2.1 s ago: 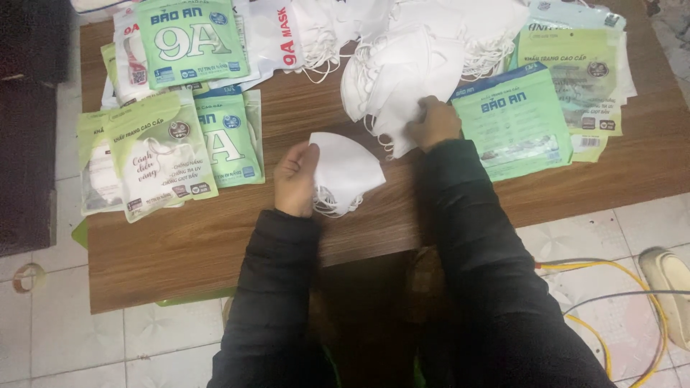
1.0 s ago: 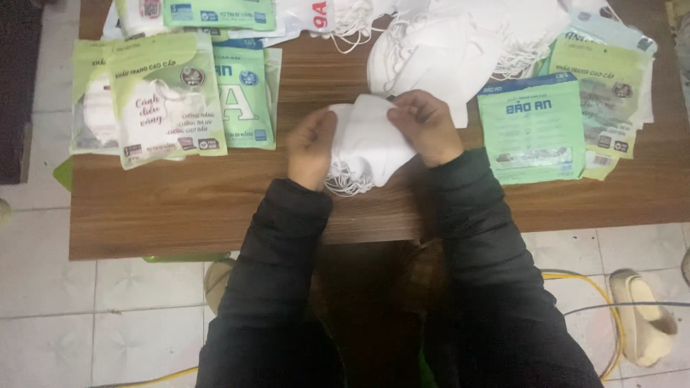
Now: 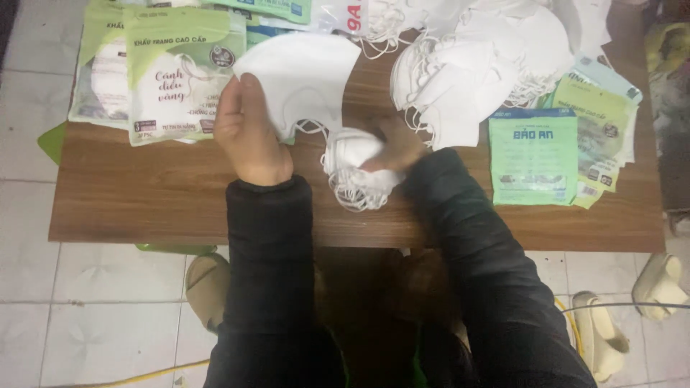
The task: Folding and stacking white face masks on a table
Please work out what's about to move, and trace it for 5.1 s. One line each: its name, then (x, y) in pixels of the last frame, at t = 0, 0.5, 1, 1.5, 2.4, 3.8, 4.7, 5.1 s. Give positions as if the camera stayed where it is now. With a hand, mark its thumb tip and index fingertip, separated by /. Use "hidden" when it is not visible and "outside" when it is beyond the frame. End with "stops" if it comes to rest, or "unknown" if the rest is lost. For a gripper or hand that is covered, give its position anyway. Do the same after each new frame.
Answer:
stack of white face masks: (300, 78) (314, 84) (351, 102) (368, 118) (383, 136) (394, 145) (381, 130) (366, 119)
bundle of white face masks: (356, 165) (396, 145) (438, 107) hidden hidden hidden hidden hidden
white face mask: hidden hidden hidden (451, 115) (408, 155) hidden hidden hidden
white face mask: hidden hidden hidden hidden hidden hidden (445, 106) (433, 114)
left hand: (246, 79)/(254, 70) (268, 79)/(264, 71) (313, 92)/(315, 80) (334, 107)/(326, 79) (366, 123)/(375, 108) (385, 139)/(389, 97) (361, 125)/(369, 113) (361, 118)/(357, 108)
right hand: (366, 171)/(367, 123) (401, 151)/(414, 118) (444, 116)/(462, 89) (468, 102)/(471, 99) (417, 136)/(420, 126) (398, 137)/(403, 127) (461, 112)/(471, 106) (464, 101)/(472, 98)

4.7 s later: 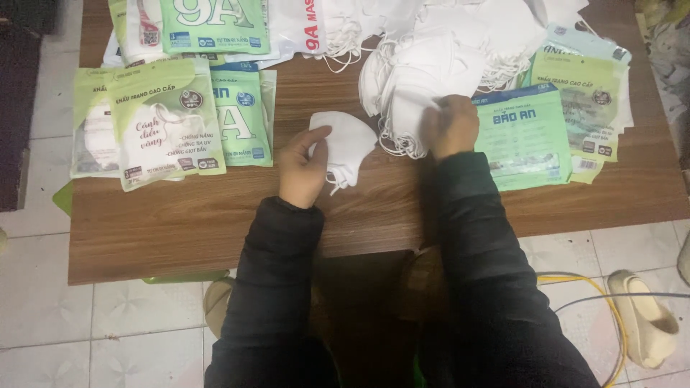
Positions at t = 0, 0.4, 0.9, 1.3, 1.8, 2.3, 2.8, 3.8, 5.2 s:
stack of white face masks: (343, 142) (328, 134) (353, 152) (355, 152) (333, 141) (353, 155) (344, 145) (352, 152) (342, 146)
white face mask: (415, 106) (396, 117) (369, 144) (361, 148) hidden hidden hidden hidden hidden
white face mask: hidden hidden hidden hidden (398, 118) (358, 156) (348, 147) hidden hidden
white face mask: hidden hidden hidden hidden hidden hidden (414, 105) (356, 150) hidden
left hand: (322, 141)/(329, 128) (322, 134)/(319, 125) (326, 128)/(339, 130) (330, 132)/(336, 132) (305, 127)/(315, 128) (337, 136)/(337, 134) (319, 129)/(321, 127) (336, 133)/(333, 130) (320, 129)/(321, 127)
right hand: (432, 109)/(440, 101) (423, 100)/(430, 96) (389, 119)/(393, 115) (383, 125)/(388, 120) (419, 102)/(419, 103) (371, 133)/(374, 130) (423, 126)/(443, 102) (365, 142)/(375, 135) (426, 126)/(442, 106)

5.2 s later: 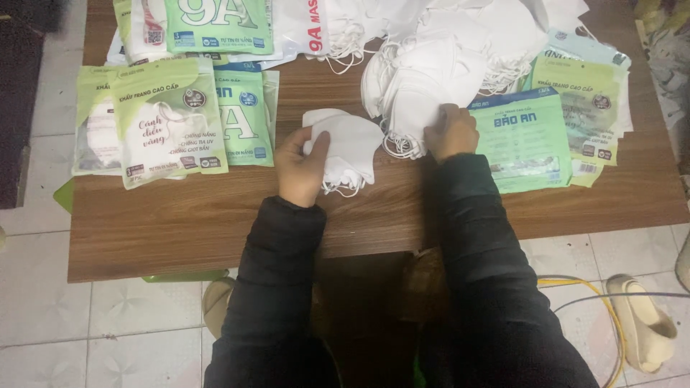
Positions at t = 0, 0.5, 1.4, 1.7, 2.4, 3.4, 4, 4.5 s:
white face mask: (415, 108) (415, 108) (415, 108) (413, 111) (413, 111) (363, 141) hidden hidden
right hand: (428, 129)/(444, 111) (429, 129)/(441, 112) (429, 128)/(443, 109) (429, 123)/(438, 113) (437, 110)/(442, 97) (382, 128)/(382, 122) (426, 124)/(448, 95) (442, 121)/(446, 111)

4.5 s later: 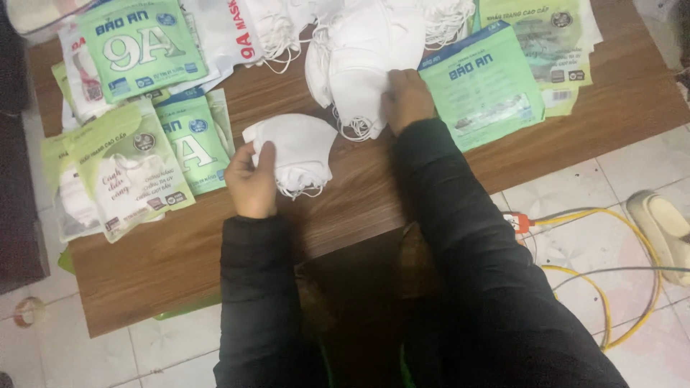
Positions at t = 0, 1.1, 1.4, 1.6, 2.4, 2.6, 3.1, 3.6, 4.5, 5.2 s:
stack of white face masks: (295, 151) (310, 166) (285, 167) (287, 172) (308, 194) (305, 190) (303, 189) (307, 187) (309, 188) (286, 165)
white face mask: (361, 95) (315, 158) hidden hidden hidden hidden hidden hidden hidden hidden
white face mask: hidden hidden (340, 115) (362, 95) hidden hidden hidden hidden hidden hidden
left hand: (268, 144)/(271, 144) (273, 155)/(277, 156) (255, 161)/(260, 162) (258, 168)/(258, 168) (287, 185)/(278, 170) (263, 172)/(278, 174) (250, 170)/(276, 180) (258, 161)/(279, 172) (272, 168)/(287, 175) (284, 170)/(259, 170)
right hand: (391, 94)/(392, 82) (336, 135)/(348, 138) (354, 93)/(360, 102) (365, 105)/(403, 75) (321, 183)/(310, 158) (323, 182)/(313, 168) (317, 187)/(317, 178) (311, 187)/(315, 177) (311, 190)/(304, 176) (323, 142)/(322, 150)

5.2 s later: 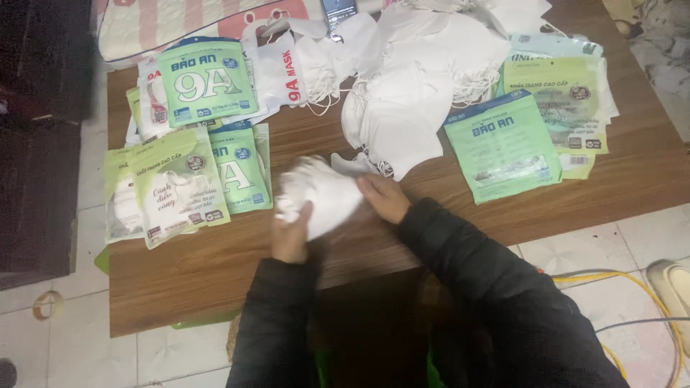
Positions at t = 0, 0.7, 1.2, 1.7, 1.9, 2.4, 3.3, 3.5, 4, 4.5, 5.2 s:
stack of white face masks: (318, 196) (301, 193) (285, 192) (332, 207) (334, 207) (338, 208) (338, 202) (340, 201) (349, 209) (352, 214) (325, 188)
white face mask: (350, 165) (344, 210) (349, 191) (343, 211) hidden hidden hidden hidden hidden hidden hidden
left hand: (316, 200)/(292, 197) (293, 194)/(280, 185) (282, 197)/(256, 194) (327, 206)/(318, 195) (327, 206)/(321, 195) (334, 204)/(329, 196) (311, 204)/(308, 188) (322, 200)/(311, 187) (358, 214)/(333, 179) (363, 233)/(337, 179) (309, 180)/(318, 168)
right hand: (355, 179)/(352, 186) (347, 215)/(352, 182) (365, 186)/(367, 175) (352, 200)/(349, 171) (345, 205)/(349, 167) (342, 215)/(348, 176) (337, 222)/(340, 181) (343, 216)/(348, 187) (346, 219)/(348, 183) (351, 220)/(347, 184) (352, 177)/(346, 162)

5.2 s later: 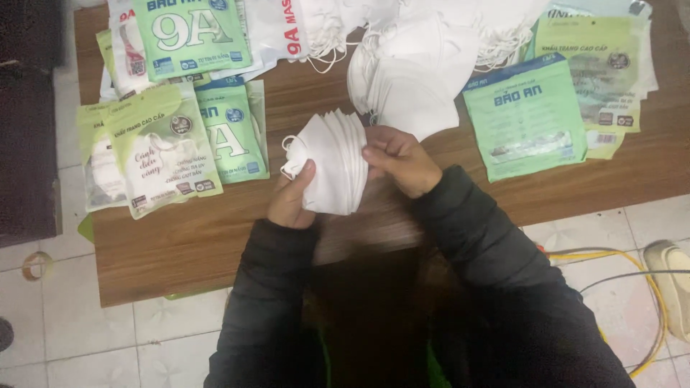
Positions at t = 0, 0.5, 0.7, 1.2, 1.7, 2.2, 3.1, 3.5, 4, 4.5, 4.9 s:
left hand: (312, 153)/(322, 139) (313, 159)/(322, 141) (313, 157)/(323, 137) (314, 157)/(323, 139) (316, 155)/(327, 139) (316, 160)/(327, 142) (321, 164)/(327, 148) stops
right hand: (361, 150)/(354, 132) (368, 146)/(359, 135) (361, 155)/(357, 140) (360, 151)/(356, 140) (361, 147)/(359, 126) (360, 148)/(360, 117) (365, 145)/(359, 133) (361, 146)/(359, 124) (357, 157)/(352, 133) (356, 155)/(351, 141) (357, 156)/(358, 126)

